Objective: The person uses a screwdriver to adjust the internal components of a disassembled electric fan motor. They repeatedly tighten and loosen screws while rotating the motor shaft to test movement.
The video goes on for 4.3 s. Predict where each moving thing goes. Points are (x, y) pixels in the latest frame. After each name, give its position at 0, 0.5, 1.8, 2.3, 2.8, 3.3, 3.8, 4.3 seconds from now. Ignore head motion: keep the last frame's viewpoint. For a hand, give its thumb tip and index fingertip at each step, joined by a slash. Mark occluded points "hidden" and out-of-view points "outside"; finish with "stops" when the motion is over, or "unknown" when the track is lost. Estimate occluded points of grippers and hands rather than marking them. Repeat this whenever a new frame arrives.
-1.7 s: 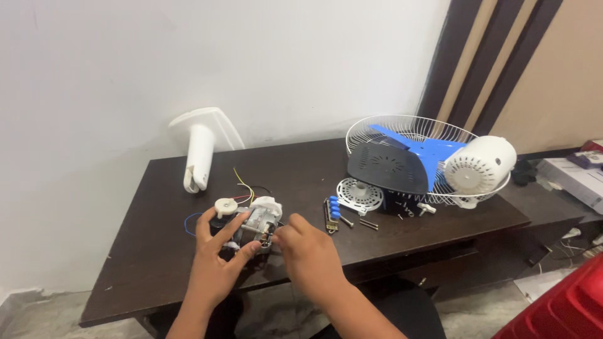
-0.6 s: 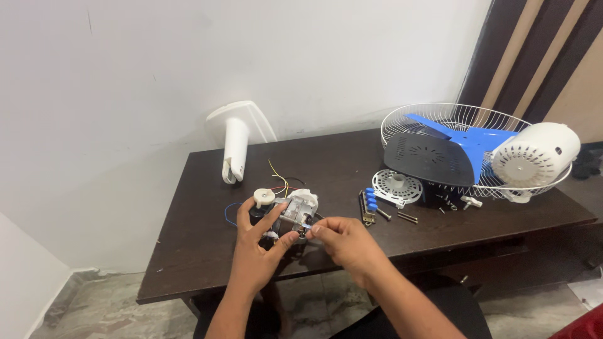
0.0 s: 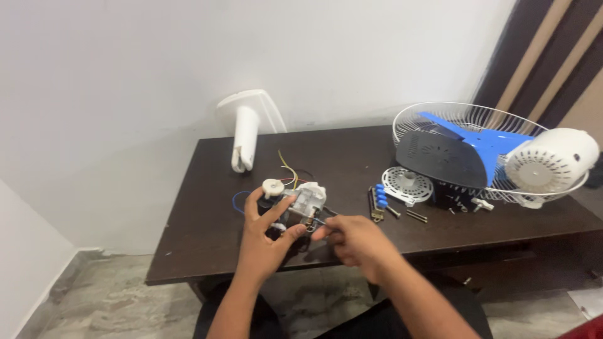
right hand: (331, 222)/(319, 239) (334, 220)/(322, 236) (331, 223)/(323, 240) (330, 223)/(322, 239) (329, 234)/(326, 227) (324, 224)/(317, 234) (330, 219)/(315, 231) (321, 221)/(316, 230)

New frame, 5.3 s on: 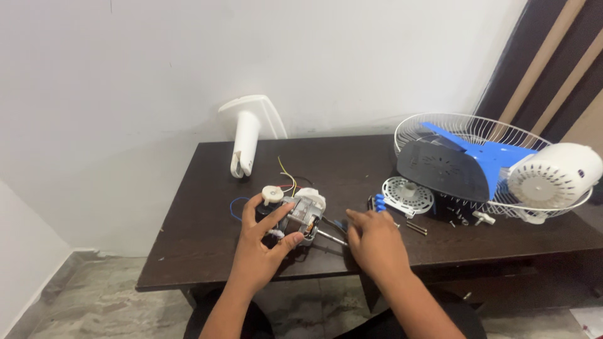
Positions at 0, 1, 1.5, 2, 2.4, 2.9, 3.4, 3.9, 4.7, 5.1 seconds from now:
small blue screwdriver: (339, 226) (343, 226) (346, 226) (350, 233) (359, 247) (339, 207) (318, 223) stops
left hand: (302, 239)/(292, 208) (301, 237)/(292, 205) (303, 237)/(278, 194) (294, 224)/(243, 185) (303, 232)/(251, 185) (298, 230)/(253, 186) (297, 232)/(249, 189) stops
right hand: (352, 228)/(350, 213) (309, 218)/(310, 233) (367, 224)/(359, 218) (359, 263)/(363, 246) (371, 268)/(374, 260) (364, 220)/(362, 216) (347, 227)/(336, 222) (340, 230)/(332, 225) stops

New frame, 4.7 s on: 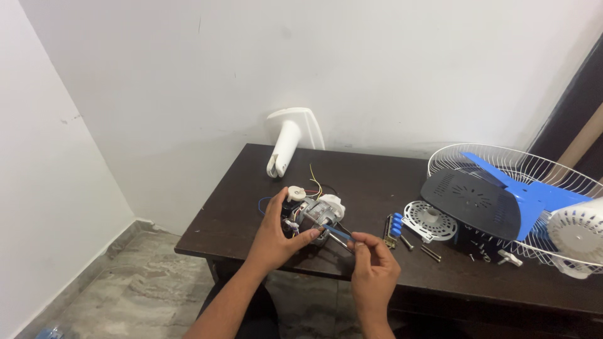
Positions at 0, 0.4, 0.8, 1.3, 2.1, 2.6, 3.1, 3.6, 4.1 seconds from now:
fan motor with wires: (313, 216) (310, 215) (309, 216) (305, 212) (304, 216) stops
small blue screwdriver: (338, 234) (337, 233) (338, 235) (336, 236) (329, 238) (330, 239) (328, 242) (317, 241) (319, 237)
left hand: (316, 233)/(283, 188) (314, 234)/(282, 189) (314, 234)/(281, 190) (286, 214)/(257, 174) (316, 205)/(287, 180) (309, 205)/(291, 189) stops
right hand: (360, 241)/(355, 235) (361, 243)/(356, 236) (360, 244)/(355, 237) (357, 246)/(351, 239) (347, 249)/(342, 241) (348, 250)/(342, 242) (344, 254)/(339, 246) (324, 248)/(324, 254) (327, 242)/(329, 246)

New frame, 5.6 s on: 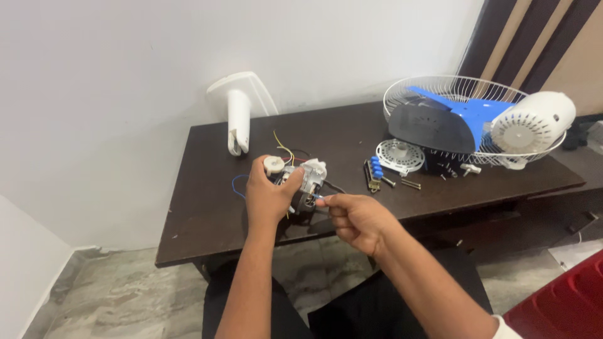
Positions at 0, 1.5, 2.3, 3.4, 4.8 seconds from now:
right hand: (327, 198)/(319, 203) (326, 197)/(321, 187) (323, 202)/(324, 197) (324, 200)/(321, 209) (320, 187)/(316, 204)

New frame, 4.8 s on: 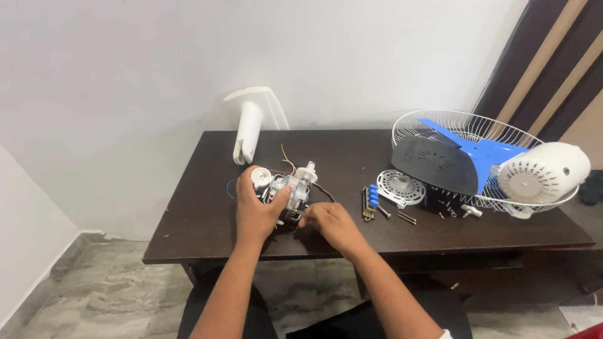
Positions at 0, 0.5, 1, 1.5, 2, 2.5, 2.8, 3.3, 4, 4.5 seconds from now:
right hand: (308, 208)/(303, 225) (304, 216)/(301, 226) (306, 214)/(307, 210) (312, 219)/(304, 216) (303, 223)/(304, 214) (306, 218)/(310, 221) (304, 204)/(300, 219) (304, 205)/(302, 216) (334, 198)/(315, 200) (334, 195)/(313, 195)

